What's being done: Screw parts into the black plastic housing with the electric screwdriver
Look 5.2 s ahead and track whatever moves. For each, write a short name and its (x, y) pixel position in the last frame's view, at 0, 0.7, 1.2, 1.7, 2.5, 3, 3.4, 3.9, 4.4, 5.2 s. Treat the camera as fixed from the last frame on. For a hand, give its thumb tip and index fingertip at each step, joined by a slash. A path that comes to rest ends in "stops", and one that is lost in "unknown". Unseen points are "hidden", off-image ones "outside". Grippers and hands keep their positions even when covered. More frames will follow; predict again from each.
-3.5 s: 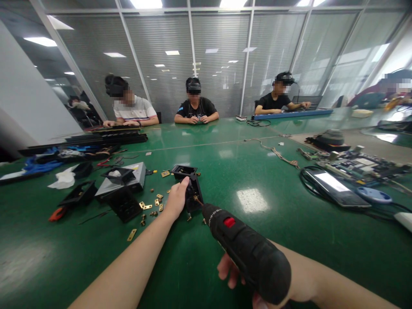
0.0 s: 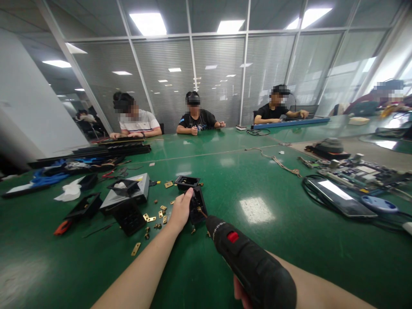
black electric screwdriver with red switch: (248, 261) (250, 260) (251, 258) (251, 258) (251, 257) (256, 257) (256, 256) (254, 257) (256, 257) (258, 255)

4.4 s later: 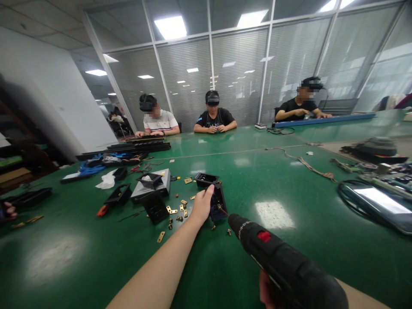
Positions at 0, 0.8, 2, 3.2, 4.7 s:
right hand: (278, 292)/(263, 291) (274, 278)/(263, 294) (275, 283)/(263, 295) (274, 291)/(258, 286) (275, 278)/(265, 292)

